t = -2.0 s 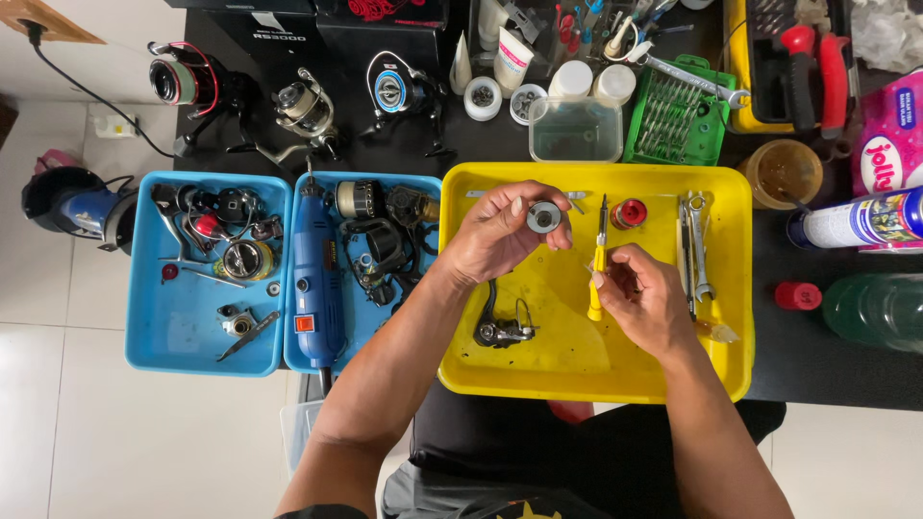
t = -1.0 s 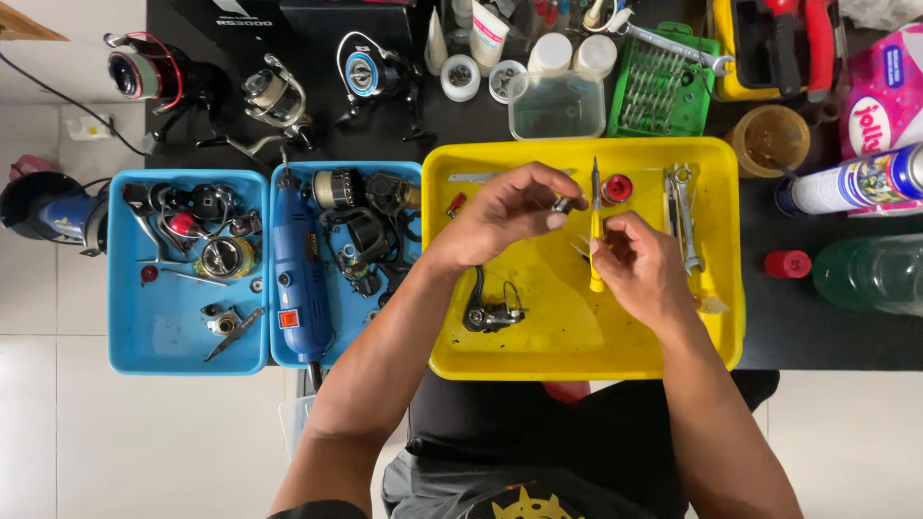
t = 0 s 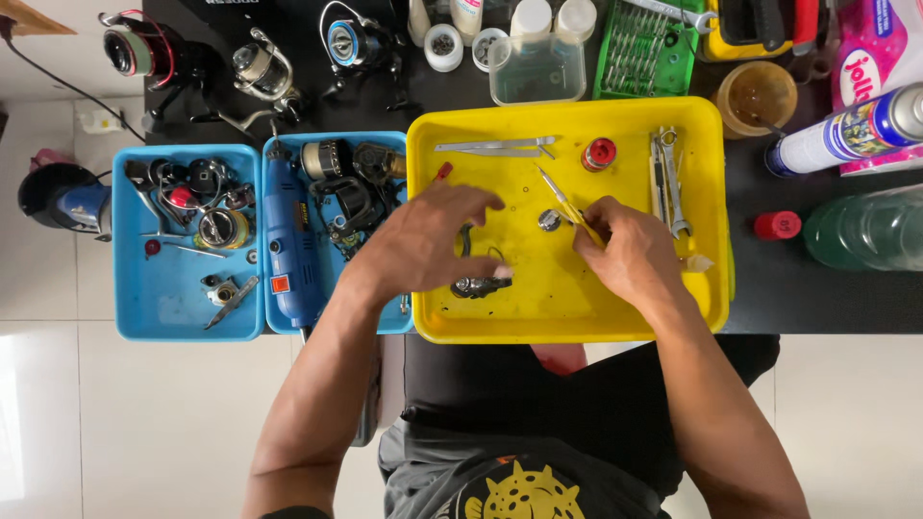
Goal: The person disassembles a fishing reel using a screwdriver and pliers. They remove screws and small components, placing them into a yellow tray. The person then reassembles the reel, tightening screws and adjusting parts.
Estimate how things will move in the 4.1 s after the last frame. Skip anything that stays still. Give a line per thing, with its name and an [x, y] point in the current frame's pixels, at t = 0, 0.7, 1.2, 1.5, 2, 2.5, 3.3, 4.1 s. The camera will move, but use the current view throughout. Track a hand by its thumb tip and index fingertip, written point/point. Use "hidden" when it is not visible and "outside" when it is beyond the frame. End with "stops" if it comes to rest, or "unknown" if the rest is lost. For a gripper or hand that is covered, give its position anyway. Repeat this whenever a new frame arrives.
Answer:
yellow screwdriver: [573, 213] [566, 216] hidden hidden hidden hidden [563, 231] [563, 231]
small black spinning reel body: [476, 281] [504, 264] [538, 229] [522, 220] [523, 221] [523, 222] [482, 204] [489, 193]
left hand: [497, 256]/[502, 211] [506, 296]/[516, 254] [542, 250]/[545, 211] [531, 240]/[530, 199] [528, 241]/[534, 204] [534, 244]/[539, 197] [498, 222]/[500, 181] [502, 212]/[497, 170]
right hand: [576, 228]/[588, 222] [568, 234]/[585, 222] [548, 254]/[561, 220] [527, 233]/[542, 219] [531, 229]/[551, 218] [529, 231]/[542, 213] [545, 215]/[551, 201] [535, 208]/[539, 192]

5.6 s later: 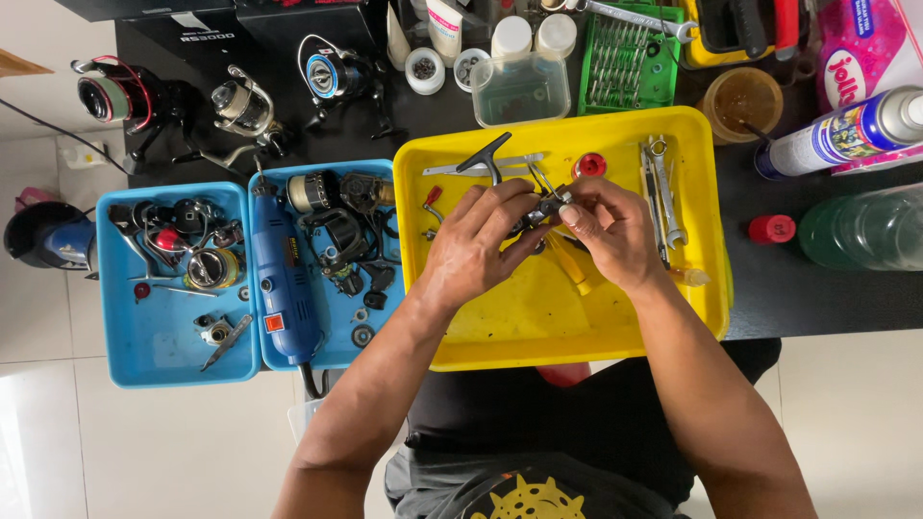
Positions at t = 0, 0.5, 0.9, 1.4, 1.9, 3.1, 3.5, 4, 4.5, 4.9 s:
yellow screwdriver: [562, 255] [562, 255] [562, 255] [557, 254] [560, 240] [521, 263] [519, 263] [544, 284] stops
small black spinning reel body: [531, 211] [482, 179] [454, 166] [456, 169] [454, 169] [433, 161] [439, 159] [509, 199] [531, 212] [528, 205]
left hand: [548, 223]/[541, 197] [485, 195]/[473, 161] [431, 180]/[437, 144] [433, 177]/[453, 141] [428, 174]/[450, 138] [411, 169]/[424, 142] [418, 170]/[427, 144] [518, 237]/[503, 173] [546, 254]/[526, 184] [543, 241]/[521, 185]
right hand: [563, 213]/[561, 206] [602, 192]/[581, 191] [555, 230]/[574, 221] [563, 268]/[583, 264] [584, 265]/[587, 258] [529, 291]/[542, 289] [522, 289]/[538, 293] [572, 234]/[583, 226] [665, 118]/[664, 104] [638, 83]/[642, 52]

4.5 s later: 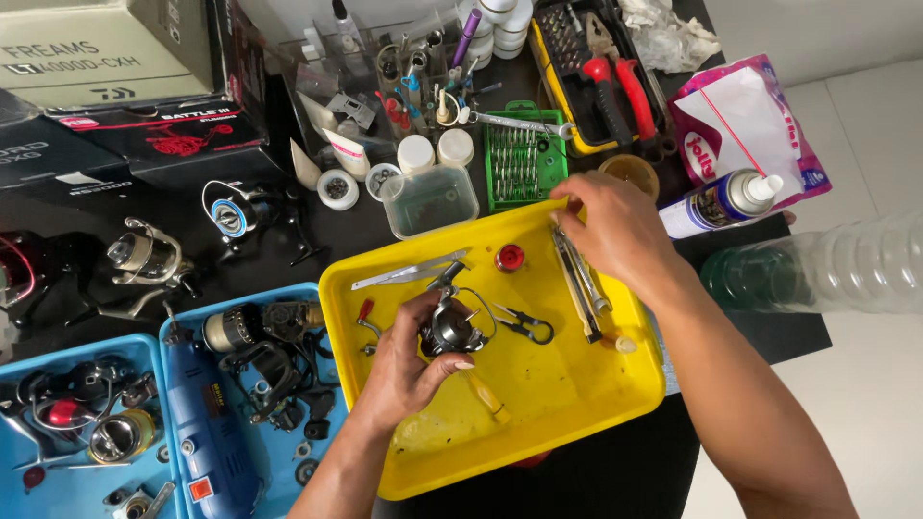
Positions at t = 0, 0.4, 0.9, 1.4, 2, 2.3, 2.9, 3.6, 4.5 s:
right hand: [559, 213]/[556, 199] [532, 179]/[530, 152] [527, 191]/[524, 157] [526, 197]/[526, 160] [527, 194]/[529, 161] [529, 195]/[530, 161] [528, 199]/[530, 163] [526, 199]/[534, 175] [532, 189]/[536, 185]

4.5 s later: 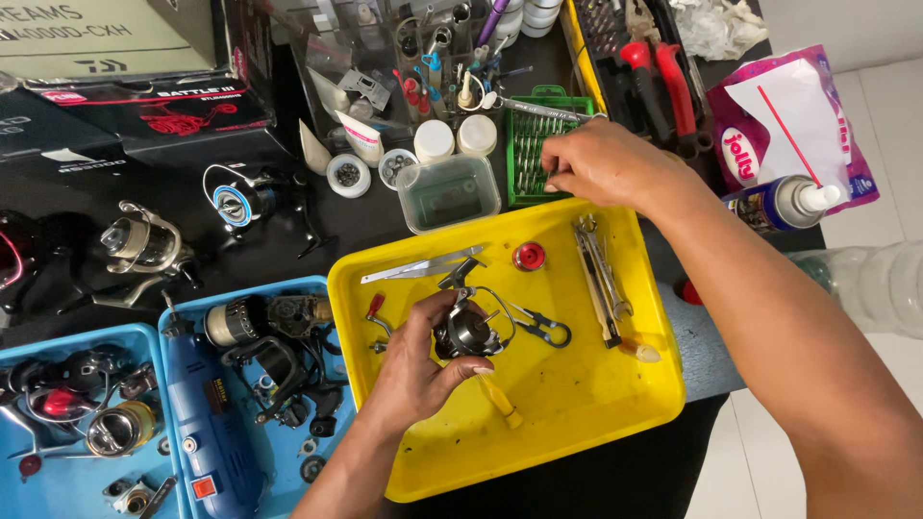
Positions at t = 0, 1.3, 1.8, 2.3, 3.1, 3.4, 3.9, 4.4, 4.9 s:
silver combination wrench: [548, 111] [548, 111] [548, 111] [548, 111] [548, 111] [548, 111] [545, 108] [606, 43] [636, 34]
right hand: [556, 184]/[561, 179] [556, 179]/[566, 181] [554, 191]/[572, 183] [554, 186]/[556, 179] [564, 186]/[575, 185] [565, 193]/[584, 179] [564, 109]/[567, 114] [592, 69]/[599, 71] [622, 37]/[629, 40]

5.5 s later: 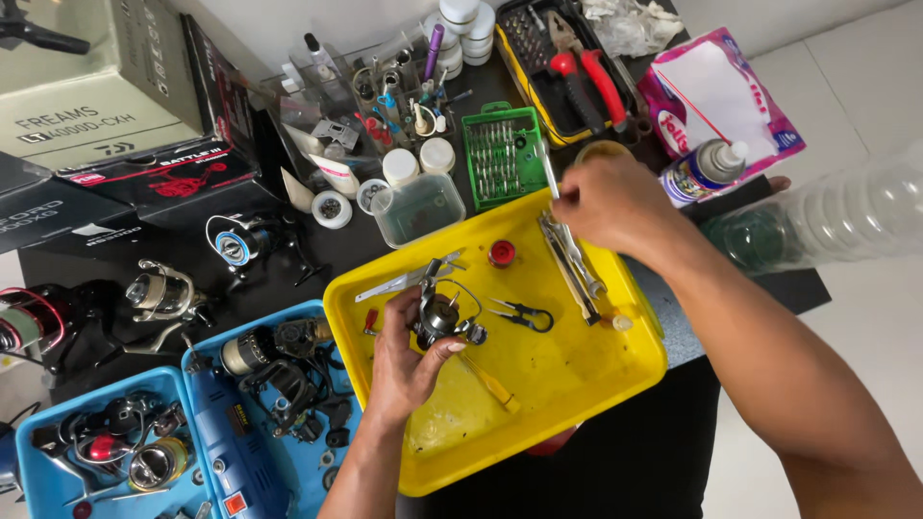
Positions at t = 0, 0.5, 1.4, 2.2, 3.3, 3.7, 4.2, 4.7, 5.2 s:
small black spinning reel body: [440, 316] [434, 313] [441, 314] [442, 316] [430, 309] [424, 306] [411, 299] [404, 296] [400, 297]
silver combination wrench: [551, 180] [581, 245] [576, 259] stops
left hand: [465, 345]/[425, 293] [456, 338]/[418, 291] [463, 343]/[423, 291] [465, 340]/[427, 295] [453, 330]/[418, 290] [449, 326]/[411, 284] [422, 317]/[397, 284] [417, 315]/[393, 285] [419, 316]/[387, 286]
right hand: [552, 207]/[568, 211] [586, 250]/[593, 255] [536, 118]/[518, 117] [504, 131]/[503, 122] [513, 132]/[513, 139] [495, 183]/[506, 175] [442, 324]/[437, 310] [434, 318]/[433, 311] [436, 319]/[437, 311]

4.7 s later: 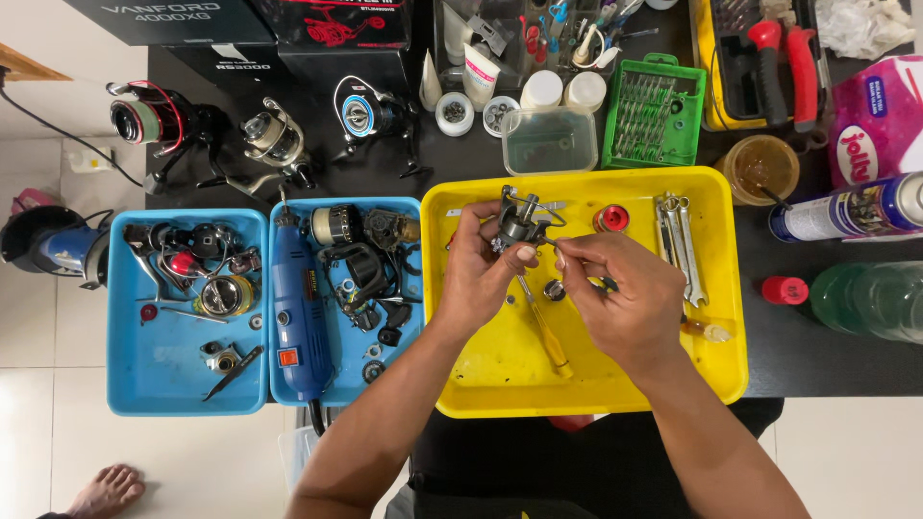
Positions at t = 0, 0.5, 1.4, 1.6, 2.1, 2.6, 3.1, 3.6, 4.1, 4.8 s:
yellow screwdriver: [545, 332] [545, 332] [545, 332] [545, 332] [545, 332] [545, 332] [545, 332] [538, 323] [564, 315] [609, 302]
small black spinning reel body: [519, 223] [516, 223] [509, 226] [511, 228] [506, 224] [529, 303] [479, 258] [488, 266] [508, 276] [520, 291]
left hand: [529, 246]/[509, 209] [531, 248]/[504, 207] [538, 255]/[489, 210] [540, 255]/[489, 210] [539, 251]/[488, 205] [550, 265]/[555, 263] [448, 204]/[468, 224] [460, 212]/[480, 226] [482, 222]/[500, 242] [523, 243]/[532, 264]
right hand: [562, 253]/[564, 245] [561, 254]/[566, 247] [561, 252]/[565, 242] [561, 253]/[563, 247] [569, 252]/[567, 242] [569, 251]/[569, 243] [542, 276]/[550, 267] [530, 307]/[544, 296] [564, 277]/[553, 283] [602, 289]/[580, 274]

